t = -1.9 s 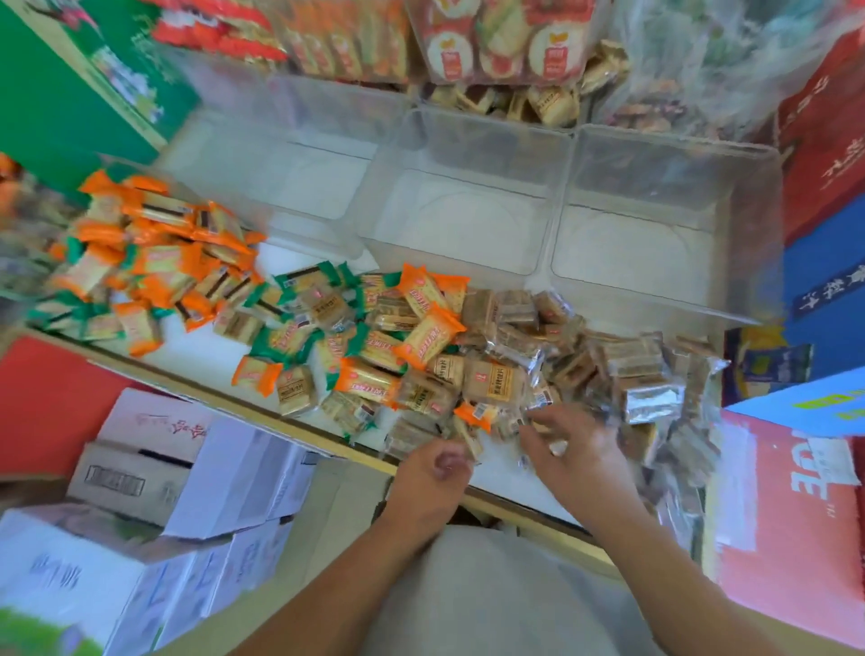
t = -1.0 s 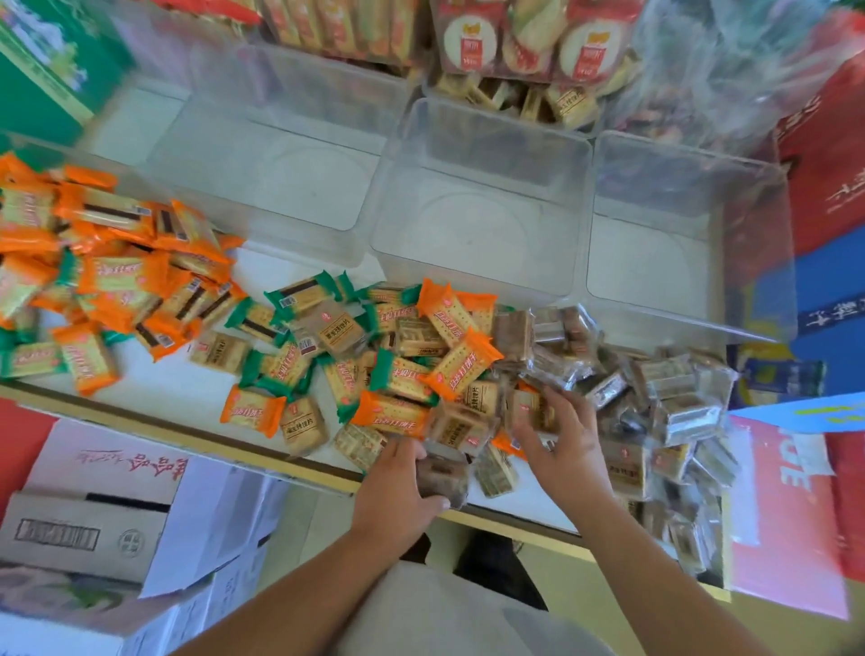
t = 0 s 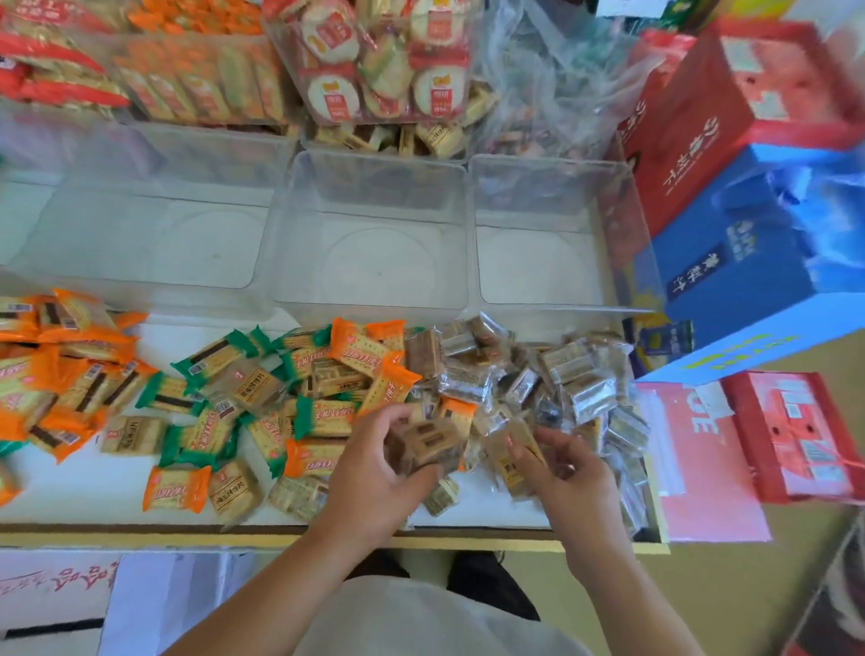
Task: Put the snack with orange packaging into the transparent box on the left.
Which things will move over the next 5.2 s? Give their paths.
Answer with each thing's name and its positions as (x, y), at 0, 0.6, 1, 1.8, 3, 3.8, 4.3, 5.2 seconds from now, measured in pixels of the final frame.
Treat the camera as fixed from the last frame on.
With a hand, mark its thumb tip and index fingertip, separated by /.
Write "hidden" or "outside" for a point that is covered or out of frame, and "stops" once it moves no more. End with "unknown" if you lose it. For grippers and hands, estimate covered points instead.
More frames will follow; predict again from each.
brown snack packets in clear wrap: (426, 444) (567, 465) (550, 494) (622, 465) stops
brown biscuit packet in clear wrap: (514, 453) (652, 475) (653, 460) (656, 472) hidden (658, 496) stops
tan biscuit packet in clear wrap: hidden (397, 504) (397, 504) (397, 504) (397, 504) (391, 501) (413, 498) (503, 521)
tan biscuit packet in clear wrap: (439, 494) (439, 494) (439, 494) (439, 494) (439, 494) (433, 482) (452, 478) (517, 497)
left hand: (442, 470)/(417, 412) (585, 478)/(555, 451) (585, 514)/(533, 479) (634, 480)/(606, 430) (531, 511)/(522, 499) (398, 505)/(369, 488) (420, 518)/(403, 475) (445, 493)/(436, 480)
right hand: (511, 445)/(530, 434) (654, 461)/(654, 463) (641, 458)/(648, 446) (658, 480)/(654, 456) (642, 509)/(647, 520) (436, 492)/(454, 480) (452, 491)/(456, 482) (523, 524)/(518, 470)

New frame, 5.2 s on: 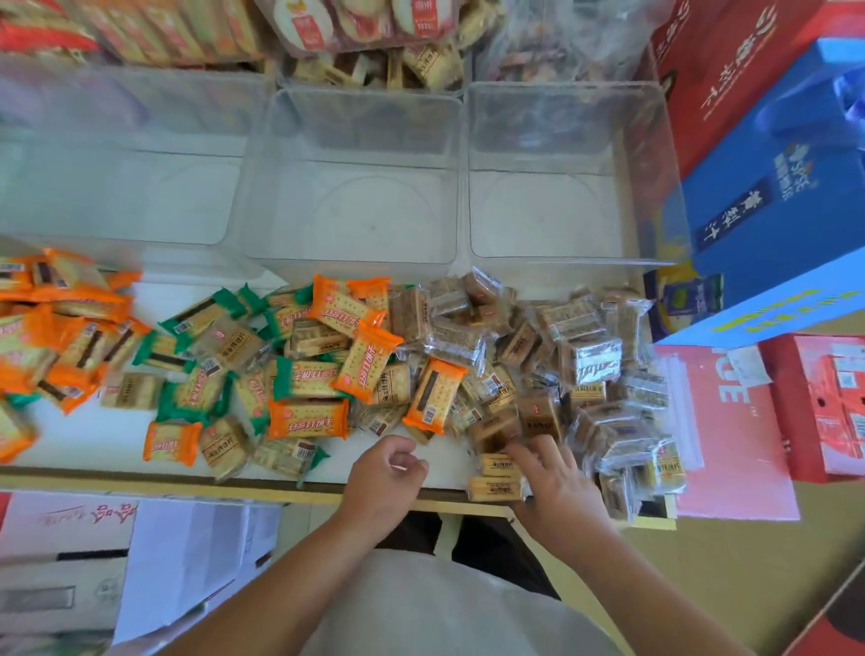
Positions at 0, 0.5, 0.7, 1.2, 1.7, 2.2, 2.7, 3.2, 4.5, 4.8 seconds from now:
tan biscuit packet in clear wrap: (500, 465) (507, 464) (501, 462) (486, 459) (471, 456) (471, 456) hidden hidden hidden hidden
orange snack packet with dark stripe: (435, 395) (435, 395) (435, 395) (440, 385) (401, 335) (357, 298) (302, 297) (286, 394) (93, 354) (91, 346)
orange snack packet: (366, 361) (366, 361) (369, 358) (326, 338) (349, 309) (254, 387) (291, 414) (193, 432) outside outside
left hand: (423, 459)/(417, 445) (413, 437)/(415, 439) (380, 391)/(353, 390) (341, 339)/(331, 351) (356, 318)/(319, 287) (261, 394)/(246, 390) (305, 423)/(283, 410) (206, 431)/(169, 421) outside outside
right hand: (506, 492)/(504, 438) (504, 480)/(516, 440) (472, 416)/(479, 408) (428, 381)/(456, 385) (384, 323)/(407, 303) (337, 313)/(360, 304) (298, 320)/(318, 286) (275, 412)/(285, 386) (58, 350)/(112, 346) (55, 342)/(115, 343)

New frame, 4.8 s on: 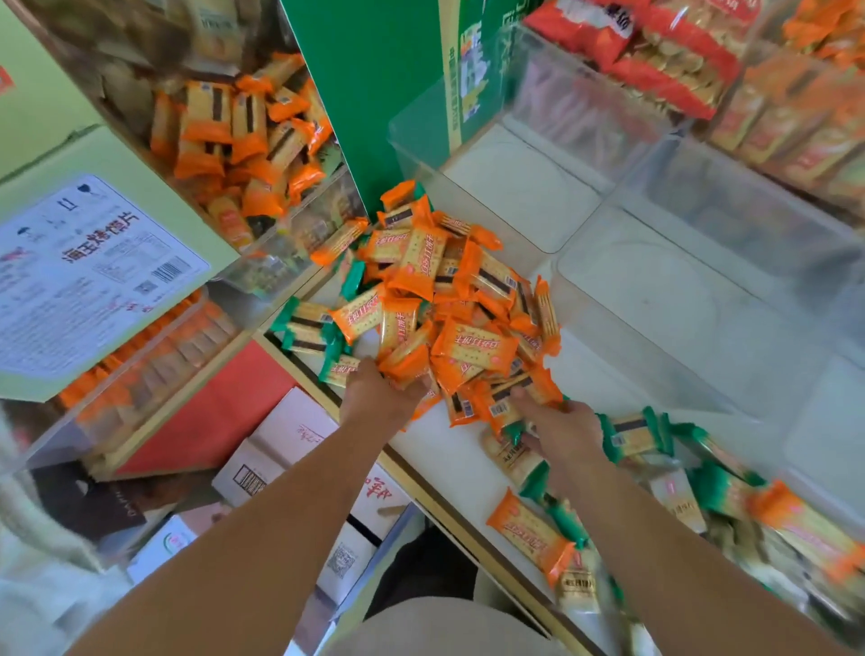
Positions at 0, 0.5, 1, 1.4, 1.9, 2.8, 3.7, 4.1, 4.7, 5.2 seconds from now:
orange snack packet: (530, 533) (538, 539) (553, 517) (551, 524) (597, 529) (559, 497) (540, 443) (632, 511) outside outside
green snack packet: (568, 494) (568, 494) (568, 494) (568, 494) (590, 490) (530, 460) (521, 419) (648, 499) outside outside
green snack packet with dark stripe: (635, 434) (635, 434) (635, 434) (635, 434) (635, 434) (620, 431) (685, 426) (695, 566) outside outside
left hand: (429, 373)/(388, 366) (560, 562)/(514, 501) (552, 519)/(535, 523) (561, 514)/(556, 502) (606, 519)/(582, 487) (569, 481)/(524, 426) (573, 453)/(525, 389) (695, 530)/(667, 456) outside outside
right hand: (515, 385)/(539, 405) (613, 569)/(617, 562) (610, 514)/(619, 530) (602, 518)/(615, 522) (665, 516)/(696, 490) (606, 459)/(618, 416) (648, 435)/(674, 422) (758, 524)/(741, 510) outside outside

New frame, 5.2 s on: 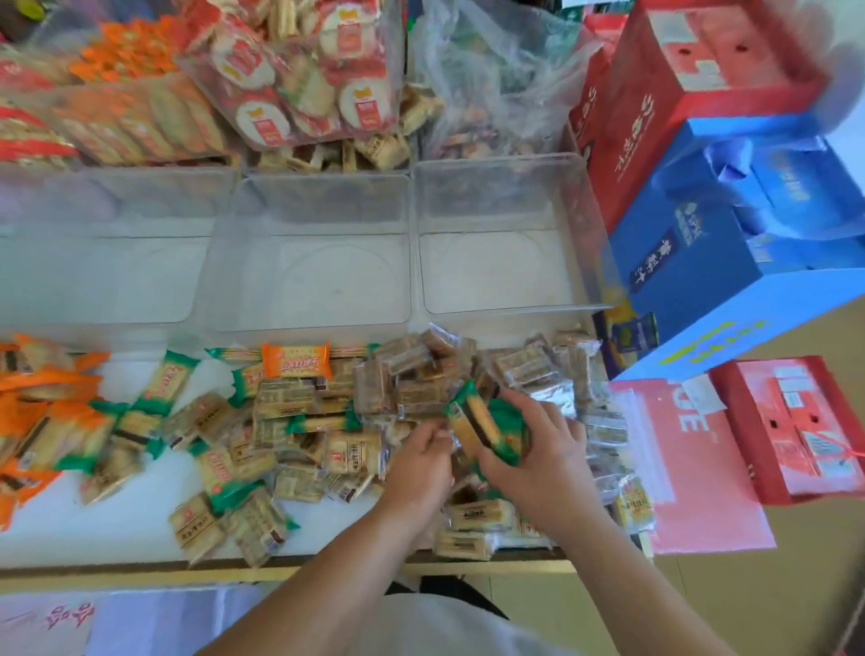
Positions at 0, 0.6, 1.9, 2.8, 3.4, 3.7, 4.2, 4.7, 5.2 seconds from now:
orange snack packet: (296, 361) (296, 361) (296, 361) (296, 361) (296, 361) (283, 362) (306, 364) (284, 362) (246, 388)
orange snack packet: (453, 481) (526, 486) (526, 486) (526, 486) (526, 486) hidden hidden hidden hidden
green snack packet: (503, 430) (491, 474) (491, 474) (491, 474) (491, 474) hidden hidden hidden hidden
green snack packet with dark stripe: (476, 423) (514, 435) (514, 435) (514, 435) (514, 435) (514, 435) (514, 435) (514, 435) hidden
green snack packet: (218, 473) (218, 473) (218, 473) (218, 473) (217, 462) (159, 426) (260, 373) (229, 364) (104, 440)
tan biscuit packet in clear wrap: (197, 527) (197, 527) (197, 527) (187, 527) (162, 519) stops
left hand: (446, 428)/(462, 423) (479, 474)/(466, 425) (383, 524)/(385, 506) (191, 539)/(176, 505) (223, 457)/(202, 456) (160, 422)/(147, 441) (255, 394)/(243, 349) (217, 384)/(217, 361) (106, 448)/(95, 437)
right hand: (473, 449)/(500, 390) (520, 495)/(561, 433) (408, 496)/(408, 505) (240, 516)/(257, 505) (255, 414)/(261, 397) (263, 369)/(287, 344) (287, 374)/(299, 361) (267, 363)/(275, 353) (219, 388)/(241, 380)

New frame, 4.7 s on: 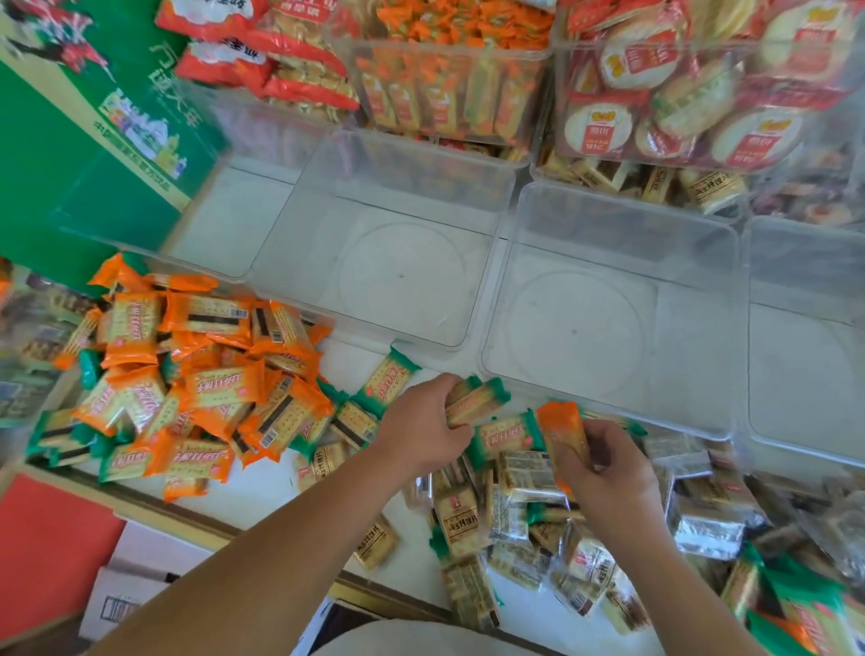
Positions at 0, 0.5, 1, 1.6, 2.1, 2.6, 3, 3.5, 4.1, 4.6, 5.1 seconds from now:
orange snack packet: (564, 436) (488, 431) (389, 438) hidden hidden (198, 373) stops
green snack packet: (476, 400) (367, 460) (327, 443) (208, 423) (182, 343) (178, 394) stops
green snack packet with dark stripe: (354, 423) (354, 423) (354, 423) (354, 423) (354, 423) (354, 423) (354, 423) (354, 423) (354, 423) (370, 436) (345, 385)
tan biscuit packet in clear wrap: (401, 443) (401, 443) (401, 443) (401, 443) (401, 443) (401, 443) (401, 443) (401, 443) (387, 439) (424, 419) hidden
left hand: (470, 426)/(468, 395) (381, 485)/(361, 459) (320, 462)/(317, 443) (171, 447)/(151, 419) (140, 354)/(117, 341) (154, 398)/(140, 382) (200, 467)/(203, 452) (362, 552)/(356, 519) (315, 513)/(321, 462) (338, 445)/(358, 410) (326, 398)/(318, 375)
right hand: (557, 440)/(568, 430) (469, 430)/(483, 421) (366, 426)/(370, 413) (180, 420)/(187, 415) (174, 342)/(198, 337) (220, 350)/(236, 346) (279, 393)/(276, 397) (425, 510)/(422, 500) (353, 439)/(360, 417) (399, 414)/(414, 396) (386, 388)/(378, 360)

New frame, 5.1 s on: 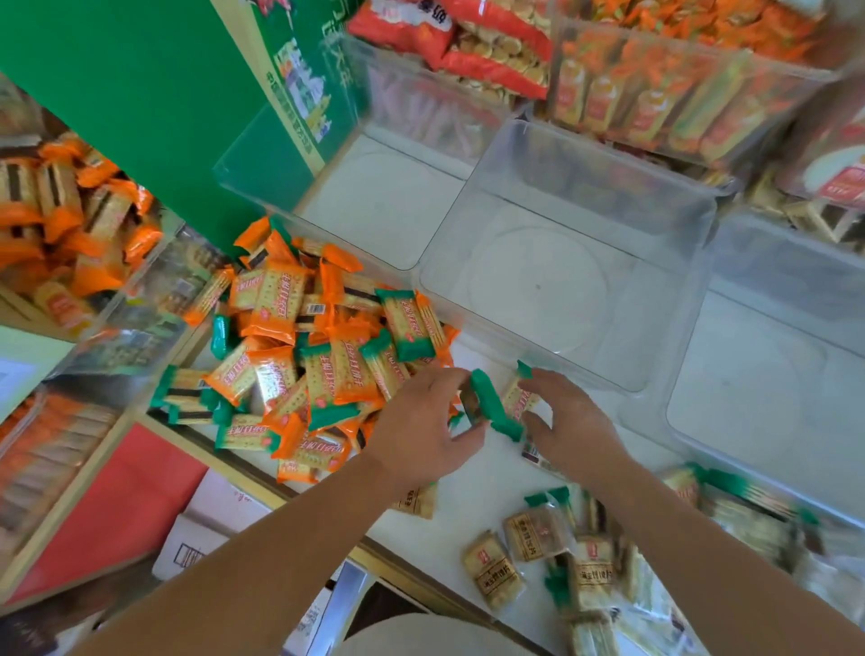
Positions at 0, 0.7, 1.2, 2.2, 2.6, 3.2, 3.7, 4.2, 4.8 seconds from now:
green snack packet with dark stripe: (487, 403) (370, 487) (451, 441) (464, 409) stops
green snack packet: (520, 392) (477, 394) (474, 366) stops
tan biscuit packet in clear wrap: (416, 500) (416, 500) (400, 497) (373, 492) (358, 507) outside outside outside outside
left hand: (486, 422)/(476, 392) (377, 493)/(359, 478) (460, 458)/(433, 452) (393, 508)/(362, 505) (338, 507)/(347, 491) outside outside outside outside
right hand: (530, 414)/(521, 380) (476, 412)/(456, 369) (502, 449)/(500, 436) (405, 487)/(410, 463) (422, 497)/(413, 496) outside outside outside outside

